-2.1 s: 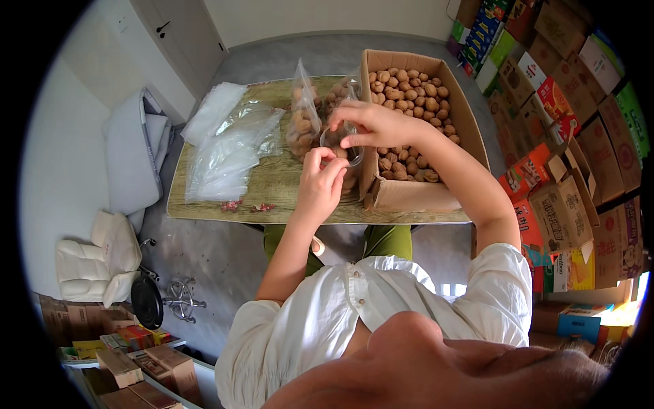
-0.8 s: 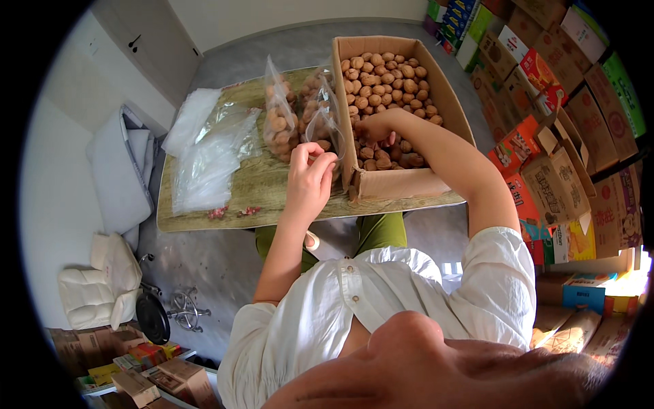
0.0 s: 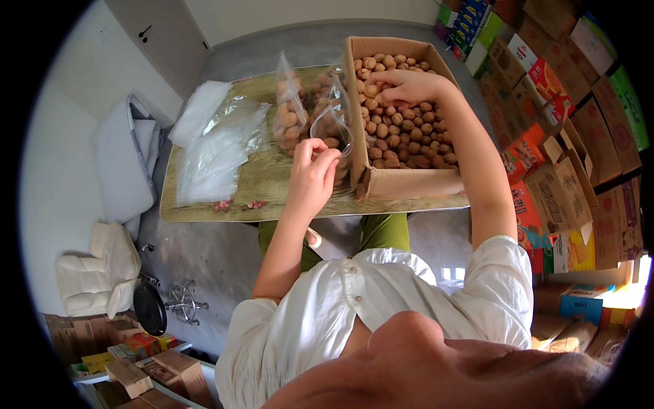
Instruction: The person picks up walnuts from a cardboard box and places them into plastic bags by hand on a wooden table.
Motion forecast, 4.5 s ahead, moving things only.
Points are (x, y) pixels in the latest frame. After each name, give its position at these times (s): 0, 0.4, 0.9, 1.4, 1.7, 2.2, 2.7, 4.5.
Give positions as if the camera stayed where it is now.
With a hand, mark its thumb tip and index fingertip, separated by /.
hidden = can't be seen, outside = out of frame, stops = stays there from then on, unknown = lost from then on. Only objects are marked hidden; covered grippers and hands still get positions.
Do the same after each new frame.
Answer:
walnut: (384, 88) (329, 124) hidden hidden hidden hidden hidden hidden
walnut: hidden hidden hidden hidden hidden (374, 100) (330, 86) (325, 138)
right hand: (380, 102)/(370, 95) (340, 136)/(324, 125) (381, 97)/(378, 91) (378, 111)/(359, 102) (377, 113)/(365, 107) (382, 102)/(369, 97) (336, 98)/(318, 81) (402, 129)/(393, 116)

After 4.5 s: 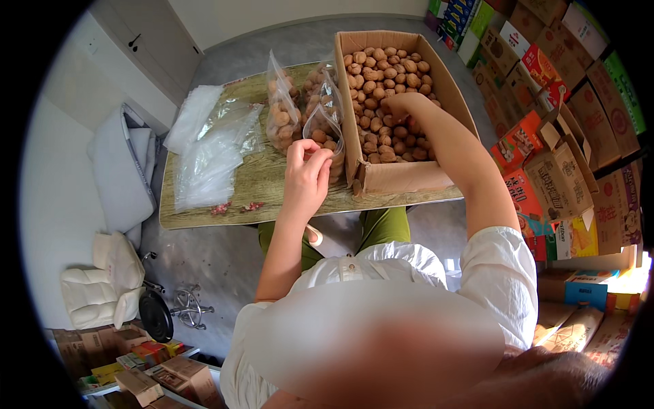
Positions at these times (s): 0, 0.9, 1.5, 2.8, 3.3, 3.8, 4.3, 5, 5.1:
clear zip bag of walnuts: hidden (327, 159) (323, 144) (323, 141) (323, 143) (325, 153) (312, 155) stops
walnut: (389, 119) (316, 135) (330, 138) (330, 138) hidden hidden hidden hidden hidden
walnut: hidden hidden hidden (364, 124) (331, 79) (320, 124) hidden hidden hidden
right hand: (396, 122)/(386, 109) (323, 136)/(306, 130) (372, 110)/(366, 106) (369, 132)/(357, 122) (331, 94)/(322, 77) (336, 129)/(312, 129) (329, 125)/(327, 121) (334, 122)/(329, 120) (334, 116)/(327, 114)

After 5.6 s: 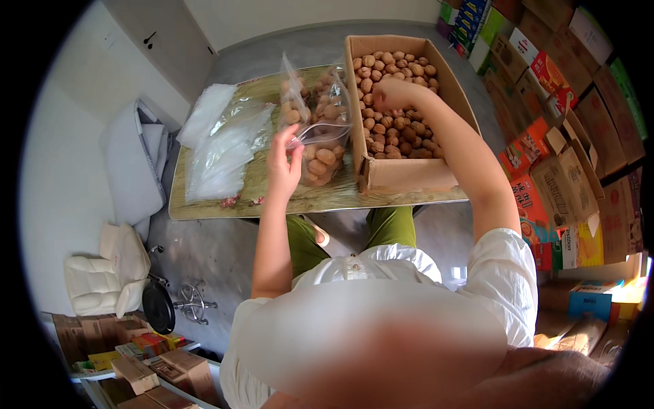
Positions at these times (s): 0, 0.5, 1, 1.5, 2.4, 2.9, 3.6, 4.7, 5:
clear zip bag of walnuts: (321, 153) (322, 154) (323, 155) (324, 153) (291, 178) (291, 168) (289, 174) (301, 176) (299, 171)
walnut: hidden hidden (375, 139) (334, 117) hidden hidden hidden hidden hidden
left hand: (300, 145)/(299, 136) (304, 154)/(303, 148) (305, 153)/(306, 148) (309, 147)/(308, 143) (260, 160)/(249, 142) (267, 156)/(282, 152) (255, 166)/(261, 158) (305, 147)/(303, 150) (291, 148)/(288, 149)
right hand: (380, 107)/(378, 105) (372, 154)/(375, 139) (380, 148)/(383, 141) (336, 115)/(337, 109) (295, 150)/(295, 145) (314, 139)/(312, 138) (318, 142)/(314, 144) (314, 145)/(316, 146) (318, 140)/(318, 142)

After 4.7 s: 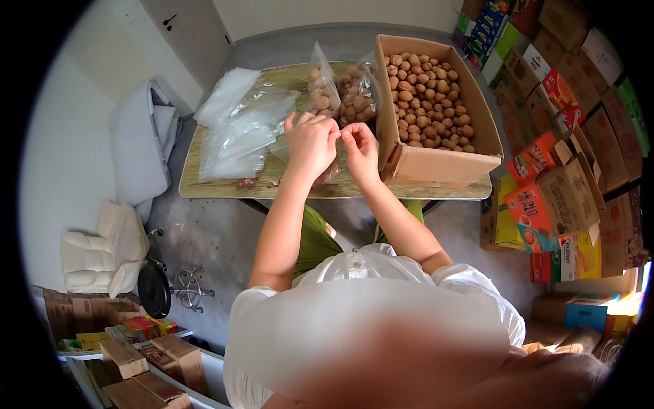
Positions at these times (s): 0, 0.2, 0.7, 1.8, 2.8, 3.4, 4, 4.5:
clear zip bag of walnuts: (325, 162) (324, 157) (318, 155) (296, 158) (305, 92) (304, 84) stops
left hand: (335, 132)/(333, 135) (321, 131)/(318, 132) (291, 131)/(288, 133) (267, 147)/(282, 136) (307, 74)/(298, 66) (296, 134)/(287, 117) (289, 122)/(283, 118) (272, 126)/(269, 124)
right hand: (343, 131)/(344, 133) (347, 127)/(347, 130) (351, 121)/(349, 126) (308, 119)/(306, 122) (369, 78)/(372, 76) stops

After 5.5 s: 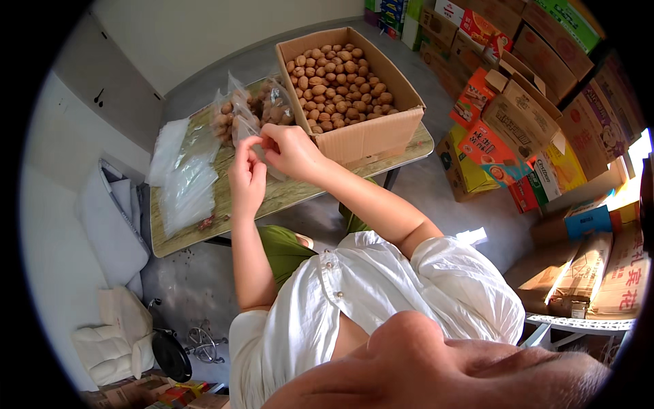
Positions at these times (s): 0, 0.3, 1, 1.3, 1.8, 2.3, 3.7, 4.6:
clear zip bag: (264, 155) (265, 151) (262, 138) (264, 132) (271, 126) (278, 123) (279, 117) (285, 123)
left hand: (257, 160)/(253, 142) (249, 154)/(257, 142) (277, 158)/(261, 129) (270, 157)/(257, 141) (284, 136)/(276, 129) (285, 139)/(282, 134) (286, 133)/(287, 127) (292, 134)/(292, 128)
right hand: (269, 153)/(268, 147) (276, 139)/(265, 131) (266, 125)/(260, 124) (273, 124)/(268, 123) (278, 117)/(282, 118) (290, 71)/(293, 65) (317, 77)/(311, 71) (299, 69)/(308, 71)

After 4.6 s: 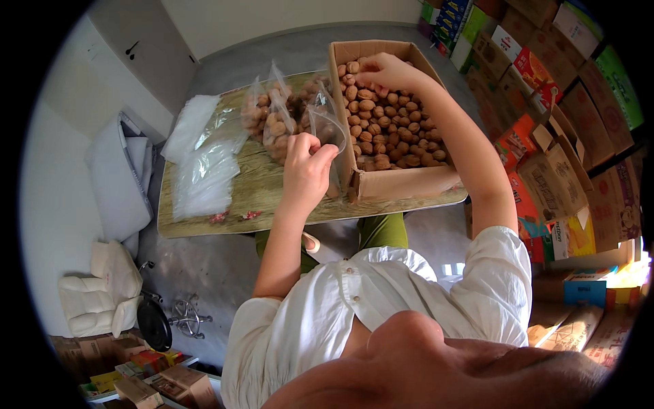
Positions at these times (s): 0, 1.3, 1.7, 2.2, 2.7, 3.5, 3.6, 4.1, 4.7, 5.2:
clear zip bag: (328, 143) (330, 138) (329, 162) (323, 146) (320, 151) (323, 153) (325, 152) (329, 147) (325, 154) hidden
walnut: (363, 78) (334, 87) (325, 134) hidden hidden hidden hidden hidden hidden hidden
walnut: hidden hidden hidden hidden hidden (374, 139) (376, 139) (345, 82) hidden hidden
right hand: (354, 79)/(362, 83) (330, 100)/(319, 83) (335, 145)/(317, 137) (345, 92)/(343, 88) (371, 141)/(359, 132) (372, 146)/(375, 137) (373, 145)/(379, 137) (353, 91)/(344, 76) (338, 98)/(331, 93) (395, 96)/(395, 72)

